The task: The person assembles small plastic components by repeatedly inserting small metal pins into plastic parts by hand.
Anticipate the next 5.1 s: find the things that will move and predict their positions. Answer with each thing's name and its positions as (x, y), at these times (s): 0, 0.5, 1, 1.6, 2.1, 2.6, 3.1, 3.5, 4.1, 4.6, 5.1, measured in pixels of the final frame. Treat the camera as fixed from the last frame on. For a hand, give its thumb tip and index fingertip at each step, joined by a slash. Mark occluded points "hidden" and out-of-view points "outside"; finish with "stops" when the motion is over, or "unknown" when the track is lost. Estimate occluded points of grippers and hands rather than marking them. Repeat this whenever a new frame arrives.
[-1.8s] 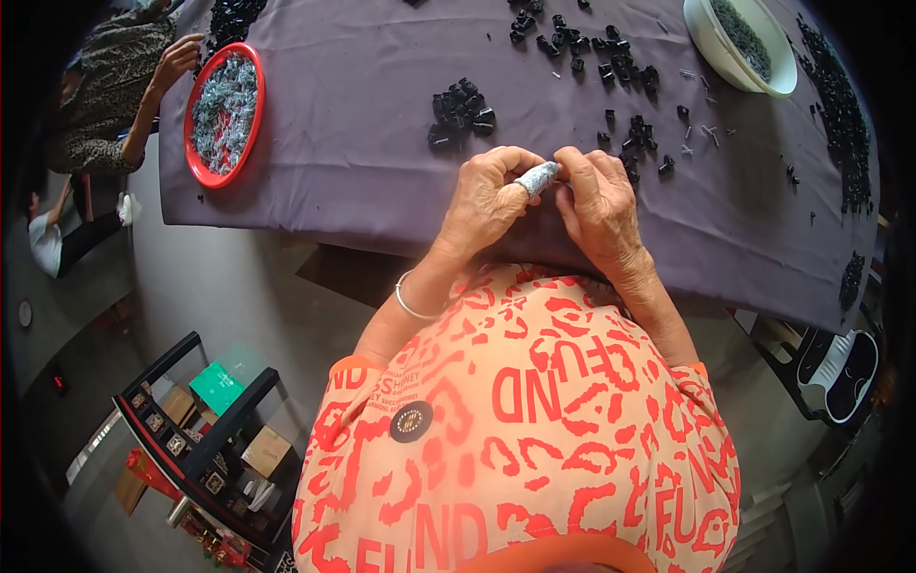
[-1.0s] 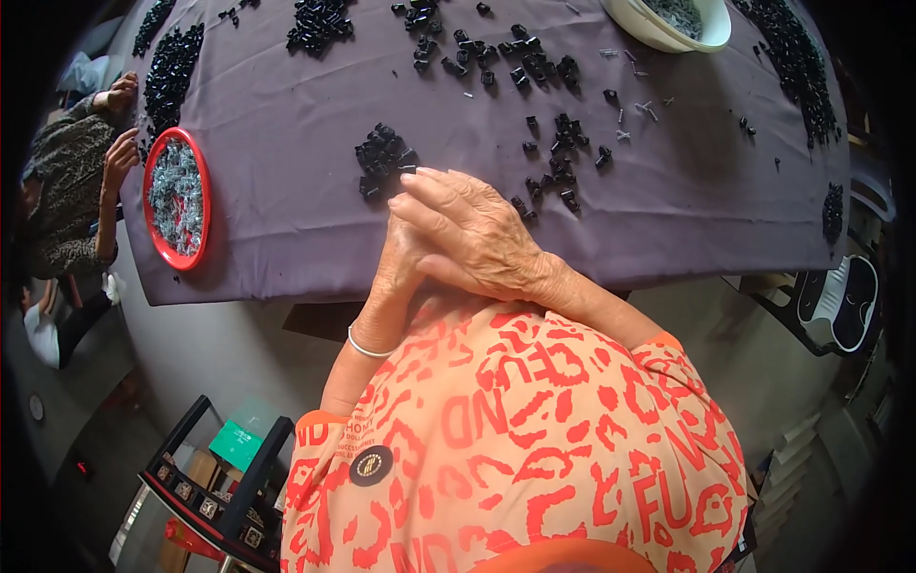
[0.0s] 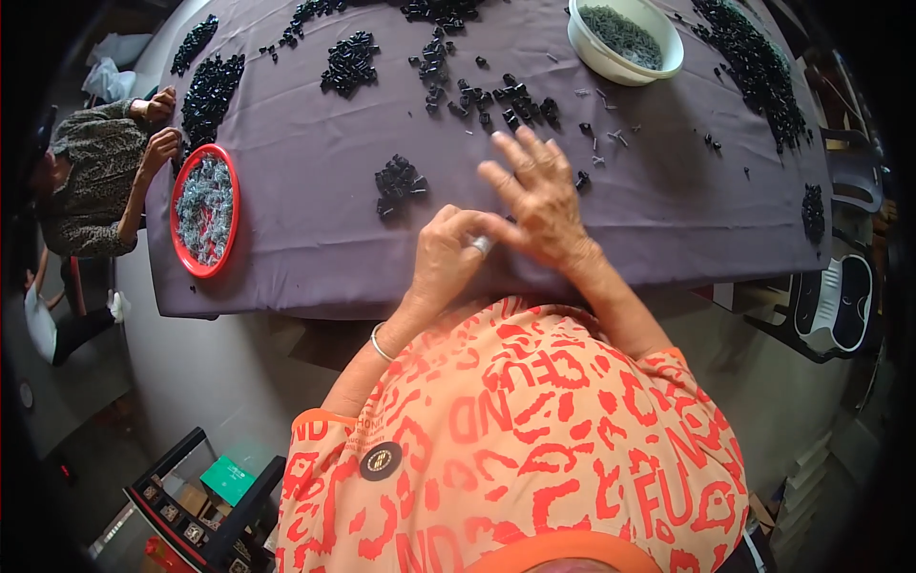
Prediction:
small metal spring pin: hidden hidden (596, 159) (567, 194) (568, 198) (549, 200) (524, 212) (519, 218) (516, 220) (505, 212) (507, 207)
small black plastic insert: hidden hidden hidden hidden hidden (518, 203) (519, 212) (515, 219) (512, 220) (501, 212) (502, 208)
left hand: (483, 235)/(484, 220) (455, 224)/(454, 212) (429, 196)/(429, 177) (509, 225)/(509, 213) (519, 220)/(520, 211) (504, 209)/(510, 202) (502, 214)/(509, 204) (506, 223)/(509, 214) (504, 223)/(507, 217) (495, 223)/(495, 210) (491, 216)/(493, 207)
right hand: (484, 219)/(486, 177) (592, 172)/(595, 164) (604, 151)/(606, 149) (575, 200)/(575, 194) (576, 205)/(575, 196) (555, 204)/(559, 199) (533, 215)/(534, 208) (529, 219)/(528, 215) (525, 220)/(524, 216) (512, 215)/(511, 209) (496, 128)/(499, 110)

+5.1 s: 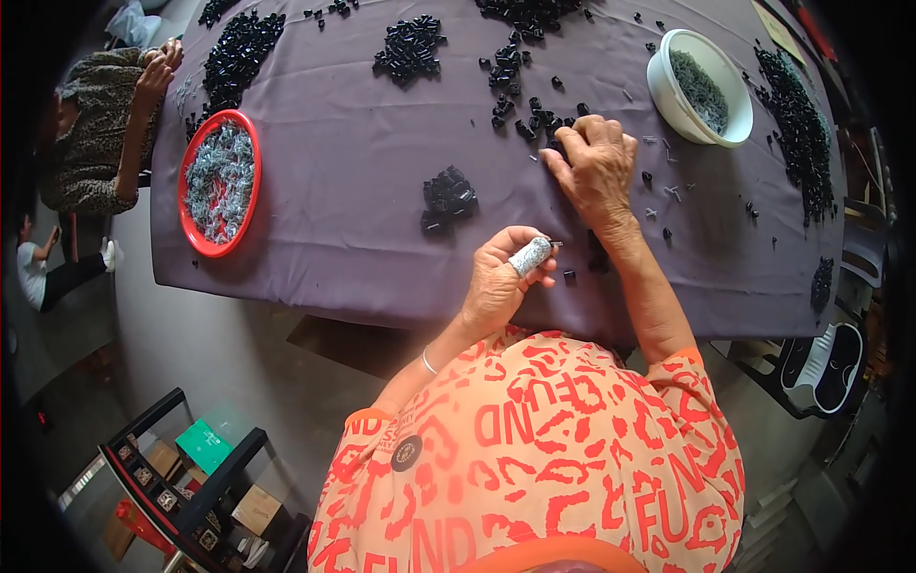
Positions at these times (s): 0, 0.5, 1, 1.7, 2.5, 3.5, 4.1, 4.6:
small black plastic insert: (551, 242) (552, 244) (556, 245) (564, 256) (564, 260) (541, 238) hidden hidden
small black plastic cap: hidden (592, 202) (590, 244) (577, 256) (572, 258) (552, 238) hidden hidden
left hand: (539, 249)/(541, 239) (538, 251)/(539, 237) (539, 246)/(542, 238) (556, 255)/(554, 245) (552, 263)/(552, 252) (525, 237)/(536, 224) (548, 239)/(543, 235) (536, 242)/(539, 240)
right hand: (556, 153)/(564, 136) (587, 209)/(593, 192) (593, 249)/(593, 230) (584, 265)/(585, 249) (579, 268)/(581, 254) (557, 241)/(558, 229) (560, 248)/(559, 228) (516, 269)/(516, 220)

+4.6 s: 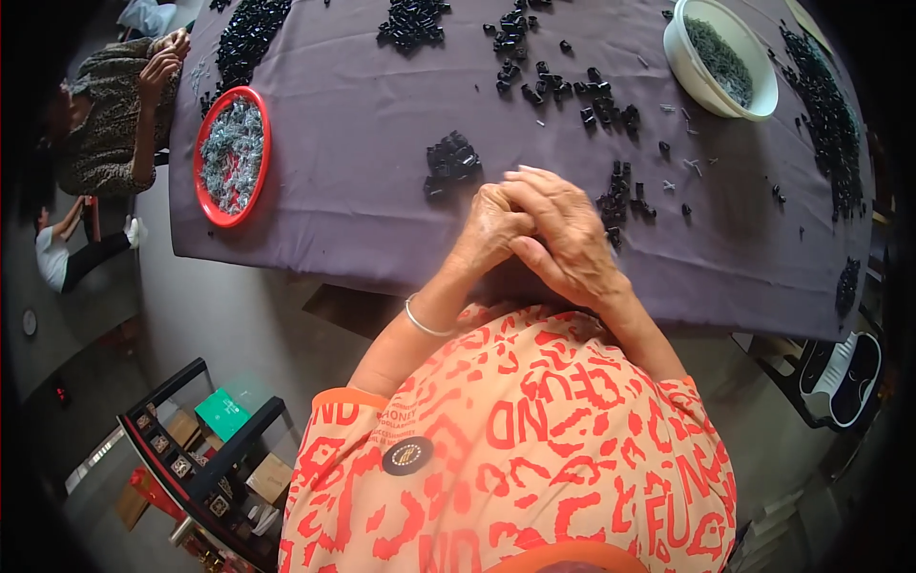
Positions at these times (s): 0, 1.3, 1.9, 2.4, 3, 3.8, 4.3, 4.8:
small metal spring pin: hidden hidden (697, 210) (683, 207) (669, 195) stops
small bunch of black plastic parts: hidden hidden hidden (604, 117) (602, 104) hidden hidden (588, 166)
left hand: (542, 212)/(546, 209) (443, 153)/(442, 133) (563, 253)/(577, 238) (578, 236)/(592, 220) (597, 107)/(599, 92) (608, 143)/(615, 129) (606, 148)/(608, 135) (533, 181)/(536, 161)
right hand: (517, 238)/(516, 186) (661, 182)/(666, 179) (702, 215)/(705, 210) (684, 216)/(687, 211) (673, 202)/(677, 198) stops

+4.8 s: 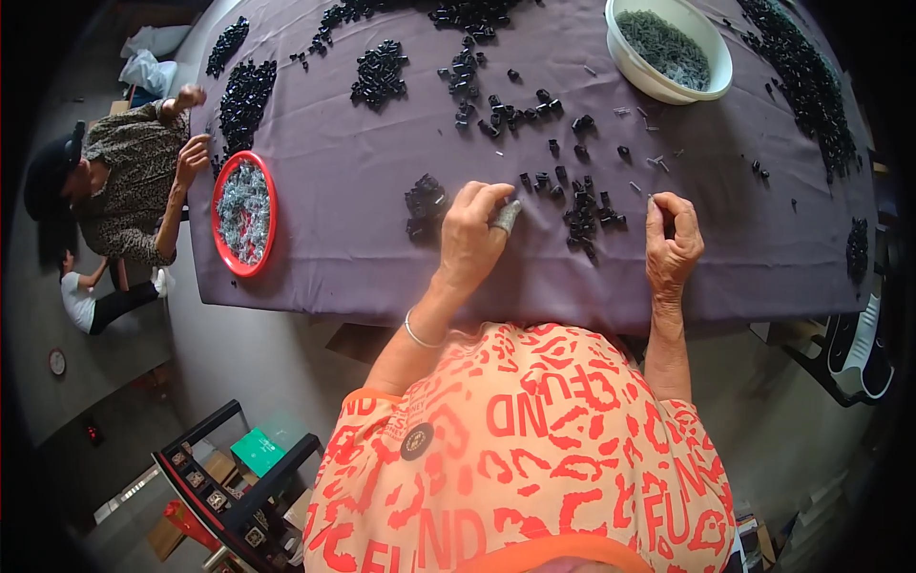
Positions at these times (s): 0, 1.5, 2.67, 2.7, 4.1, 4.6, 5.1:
small metal spring pin: (650, 196) (651, 194) (543, 250) (542, 250) (528, 243) stops
small black plastic insert: hidden (540, 182) (538, 254) (537, 255) (522, 245) stops
small black plastic cap: hidden hidden hidden hidden (574, 190) (570, 209) (570, 222)
left hand: (510, 206)/(508, 187) (532, 186)/(532, 170) (528, 261)/(533, 246) (528, 261)/(533, 247) (506, 248)/(516, 241) unknown
right hand: (653, 201)/(657, 197) (654, 201)/(659, 195) (552, 254)/(545, 239) (550, 254)/(544, 239) (580, 196)/(578, 186) (575, 218)/(570, 192) (567, 226)/(564, 207)

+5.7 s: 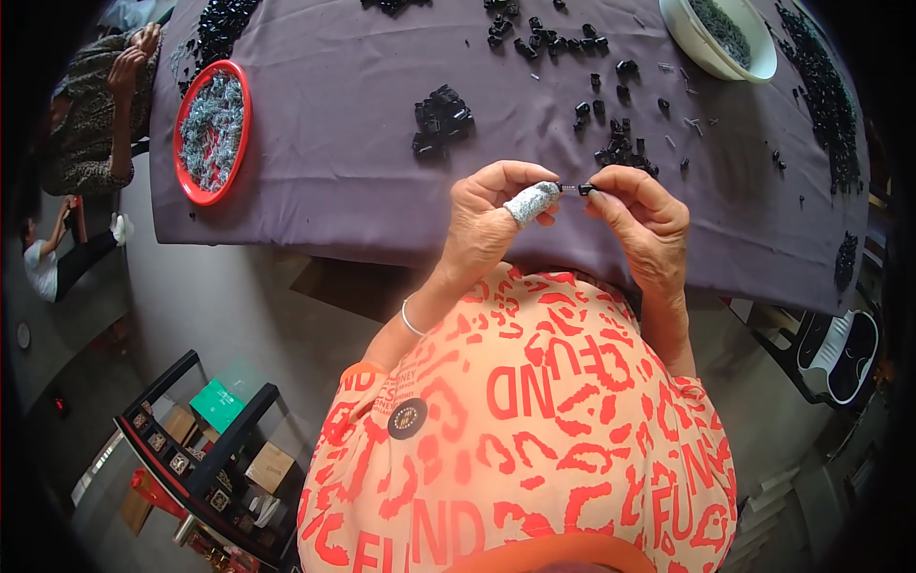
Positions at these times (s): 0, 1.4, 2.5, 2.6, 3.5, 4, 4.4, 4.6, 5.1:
small black plastic cap: (585, 189) (557, 171) hidden hidden hidden hidden hidden hidden hidden
small metal spring pin: hidden hidden hidden hidden hidden (676, 138) (649, 163) (639, 158) (582, 165)
left hand: (546, 192)/(551, 178) (547, 174)/(552, 160) (550, 168)/(555, 169) (555, 170)/(555, 171) (536, 167)/(537, 166) (480, 112)/(477, 99) (572, 130)/(570, 118) (566, 129)/(566, 116) (536, 157)/(549, 141)
right hand: (594, 197)/(592, 177) (570, 177)/(563, 161) (563, 178)/(555, 159) (565, 180)/(555, 153) (638, 140)/(645, 131) (674, 142)/(681, 141) (652, 166)/(658, 160) (643, 165)/(649, 159) (590, 170)/(588, 163)

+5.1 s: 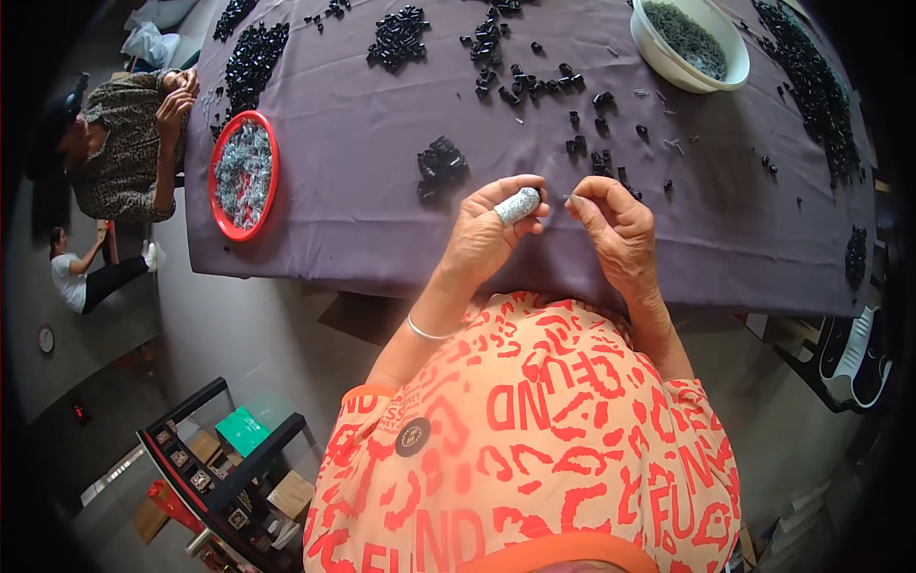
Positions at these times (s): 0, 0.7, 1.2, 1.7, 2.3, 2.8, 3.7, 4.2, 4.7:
small metal spring pin: (567, 198) (544, 211) (546, 207) (554, 206) (539, 190) (537, 189) (549, 206) (551, 219) hidden
small black plastic insert: (541, 195) (537, 209) (538, 206) (550, 206) (534, 192) (532, 191) (543, 208) (545, 220) (552, 219)
small black plastic cap: hidden (571, 146) (571, 146) (571, 146) (576, 146) (571, 174) (571, 204) (563, 217) (560, 219)
left hand: (523, 194)/(535, 178) (528, 217)/(526, 198) (520, 207)/(526, 191) (536, 211)/(549, 205) (518, 199)/(531, 191) (514, 198)/(527, 191) (524, 213)/(536, 206) (533, 222)/(542, 214) (537, 226)/(546, 215)
right hand: (574, 201)/(573, 195) (555, 214)/(555, 209) (553, 208)/(554, 204) (559, 209)/(560, 207) (583, 154)/(582, 133) (577, 183)/(574, 165) (582, 205)/(579, 187) (575, 230)/(571, 212) (567, 229)/(565, 211)

